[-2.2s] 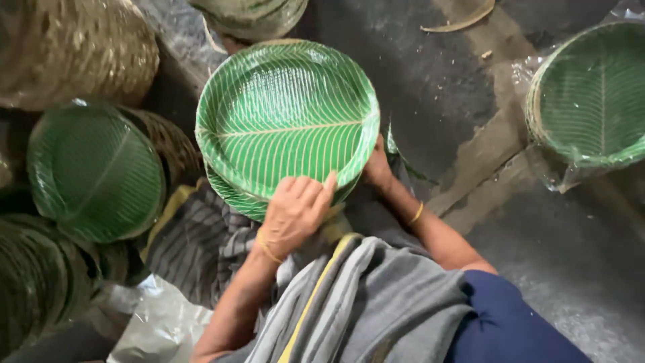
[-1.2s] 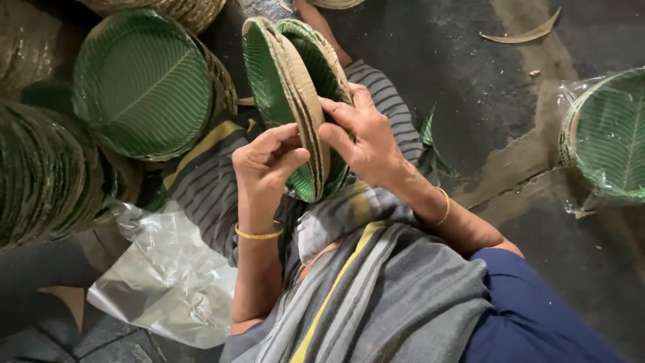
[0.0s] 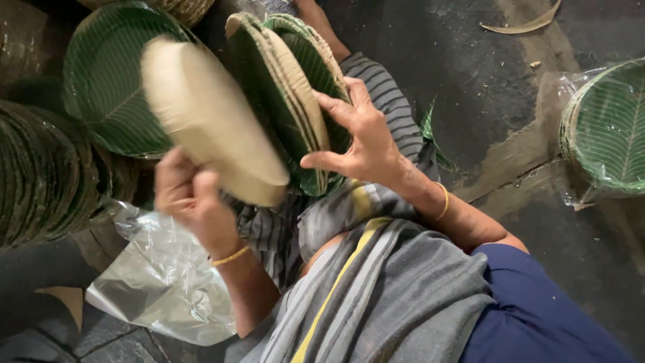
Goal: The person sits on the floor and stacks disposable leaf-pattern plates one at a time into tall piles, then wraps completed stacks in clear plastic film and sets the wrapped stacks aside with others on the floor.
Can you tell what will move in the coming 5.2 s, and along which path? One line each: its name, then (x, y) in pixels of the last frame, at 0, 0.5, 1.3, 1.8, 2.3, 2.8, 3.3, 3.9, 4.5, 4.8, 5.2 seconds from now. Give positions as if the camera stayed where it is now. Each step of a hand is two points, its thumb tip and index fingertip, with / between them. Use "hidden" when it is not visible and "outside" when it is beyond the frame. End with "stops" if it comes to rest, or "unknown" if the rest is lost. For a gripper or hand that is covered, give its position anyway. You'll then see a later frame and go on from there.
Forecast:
stack of green leaf-pattern plates: (290, 101) (289, 99) (297, 98) (293, 97) (290, 97) (303, 105) (367, 86) (393, 82) (393, 80) (401, 76) (396, 85)
left hand: (215, 164)/(198, 140) (304, 149)/(295, 134) (229, 163)/(219, 146) (315, 152)/(306, 131) (311, 153)/(304, 139) (232, 175)/(206, 144) (295, 133)/(273, 101) (339, 72)/(334, 57) (337, 59)/(319, 60) (347, 41)/(332, 43) (337, 71)/(332, 72)
right hand: (306, 164)/(313, 91) (305, 175)/(311, 94) (325, 137)/(320, 92) (324, 129)/(318, 96) (322, 144)/(316, 97) (336, 133)/(331, 96) (418, 95)/(419, 46) (443, 92)/(466, 49) (342, 116)/(371, 57) (356, 119)/(373, 57) (342, 133)/(352, 72)

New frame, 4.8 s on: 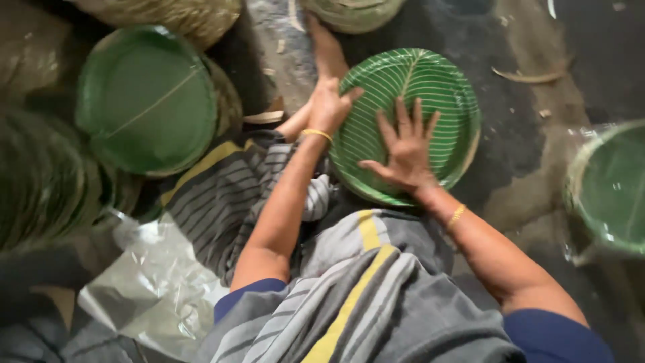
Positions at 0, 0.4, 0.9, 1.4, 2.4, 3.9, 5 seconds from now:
stack of green leaf-pattern plates: (405, 126) (408, 131) (402, 132) (392, 125) (391, 122) (384, 152) (384, 152)
clear plastic bag: (151, 287) (151, 287) (151, 287) (151, 287) (152, 292) (354, 152) (368, 131)
left hand: (358, 91)/(344, 92) (348, 117)/(343, 116) (340, 146)/(329, 142) (338, 99)/(330, 99) (162, 252)/(154, 256) (341, 187)/(330, 166) (276, 154)/(272, 143)
right hand: (361, 161)/(381, 109) (347, 172)/(361, 119) (353, 166)/(361, 115) (334, 193)/(331, 139) (317, 167)/(330, 120) (405, 133)/(401, 121) (448, 155)/(483, 122)

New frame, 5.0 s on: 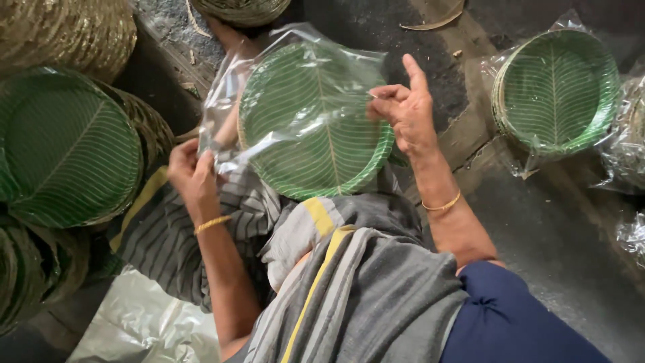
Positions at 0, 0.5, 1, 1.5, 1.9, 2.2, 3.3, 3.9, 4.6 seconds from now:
clear plastic bag: (292, 101) (291, 110) (262, 134) (255, 144) (249, 146) (268, 147) (223, 163) (270, 135) outside
left hand: (212, 153)/(204, 144) (209, 187)/(188, 176) (320, 151)/(310, 144) (337, 177)/(327, 170) (316, 160)/(307, 154) (331, 177)/(320, 170) (270, 152)/(244, 120) (197, 163)/(187, 136) (150, 57)/(146, 50)
right hand: (377, 102)/(403, 61) (352, 108)/(353, 114) (319, 125)/(315, 131) (325, 120)/(326, 125) (318, 123)/(317, 126) (320, 122)/(329, 125) (281, 150)/(256, 80) (322, 76)/(295, 49) (333, 2)/(339, 1)

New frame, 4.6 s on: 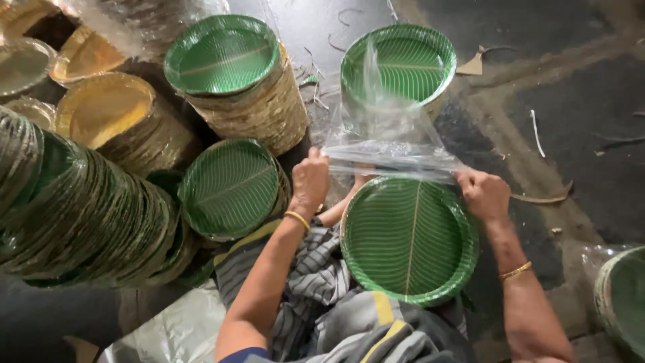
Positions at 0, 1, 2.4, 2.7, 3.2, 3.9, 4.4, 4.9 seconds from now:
stack of green leaf-pattern plates: (409, 240) (415, 250) (455, 242) (450, 235) outside outside stops
clear plastic bag: (385, 131) (395, 193) (455, 242) (449, 235) outside (644, 333) stops
stack of green leaf-pattern plates: (398, 67) (398, 67) (398, 67) (398, 67) (398, 67) (390, 105) (378, 236) (364, 234)
left hand: (326, 166)/(326, 162) (351, 209)/(349, 218) (371, 257)/(371, 260) (352, 271)/(352, 274) (378, 230)/(376, 226) (405, 130)/(401, 129) (418, 280)/(406, 267) (385, 267)/(370, 277)
right hand: (460, 173)/(464, 174) (467, 208)/(458, 195) (528, 283)/(539, 272) (483, 271)/(480, 265) (633, 360)/(615, 349) (398, 287)/(394, 279) (426, 236)/(422, 208) (380, 251)/(390, 211)

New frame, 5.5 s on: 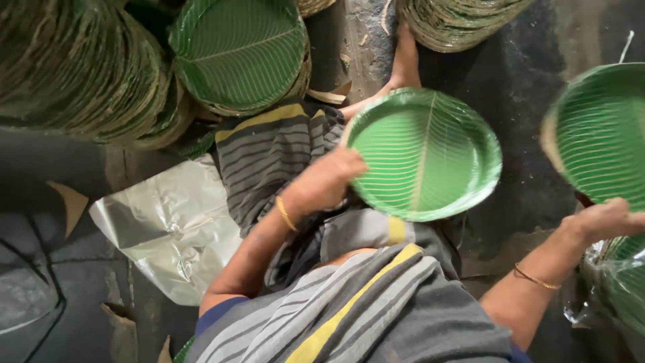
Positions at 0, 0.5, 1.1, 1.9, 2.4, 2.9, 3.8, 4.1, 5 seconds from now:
stack of green leaf-pattern plates: (423, 154) (410, 141) (418, 119) (407, 134) (395, 145) (396, 135) (386, 146) stops
left hand: (349, 179)/(362, 171) (273, 99)/(263, 92) (411, 192)/(413, 182) (297, 114)/(282, 97) (350, 139)/(351, 132) (327, 105)/(323, 100) outside outside outside
right hand: (618, 195)/outside (464, 183)/(461, 158) (416, 167)/(452, 119) (463, 172)/(457, 159) (451, 180)/(452, 167) (440, 173)/(444, 152) (429, 179)/(433, 163) stops

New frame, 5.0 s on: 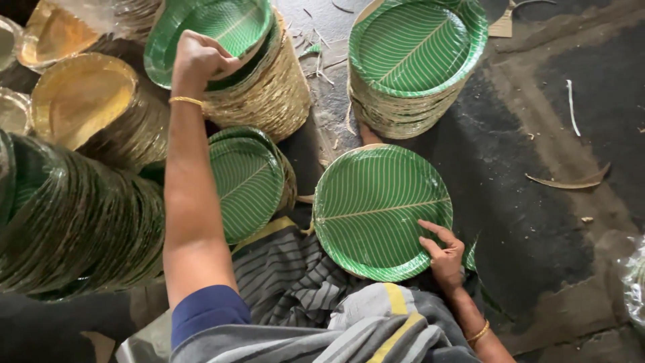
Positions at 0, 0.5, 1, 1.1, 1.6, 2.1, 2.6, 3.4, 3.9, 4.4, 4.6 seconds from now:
stack of green leaf-pattern plates: (383, 213) (382, 213) (381, 211) (379, 208) (384, 201) (378, 209) (380, 207) (375, 217) (372, 208) (400, 207) (374, 211)
small bunch of green leaf-pattern plates: (209, 38) (213, 34) (200, 25) (198, 22) (385, 198) (382, 206) (386, 204) hidden hidden hidden hidden
small bunch of green leaf-pattern plates: (418, 44) (418, 44) (418, 44) (418, 44) (418, 44) (428, 39) (387, 61) (381, 215) hidden hidden hidden
small bunch of green leaf-pattern plates: hidden hidden hidden hidden hidden hidden (462, 47) (417, 39) (406, 174) (392, 203) (356, 206)
left hand: (234, 56)/(228, 56) (228, 83)/(225, 73) (200, 44)/(201, 43) (195, 29)/(189, 30) (375, 272)/(378, 260) (423, 96)/(425, 83) (400, 70)/(390, 73) (434, 86)/(429, 82) (413, 246)/(419, 241) (395, 299)/(396, 276) (387, 270)/(383, 243)
right hand: (423, 239)/(423, 222) (423, 240)/(422, 223) (422, 238)/(421, 221) (422, 236)/(421, 220) (451, 225)/(432, 233) (445, 234)/(435, 242) (445, 232)/(433, 233) (443, 238)/(430, 232) (451, 230)/(434, 226) (446, 223)/(440, 220) (399, 220)/(396, 203)

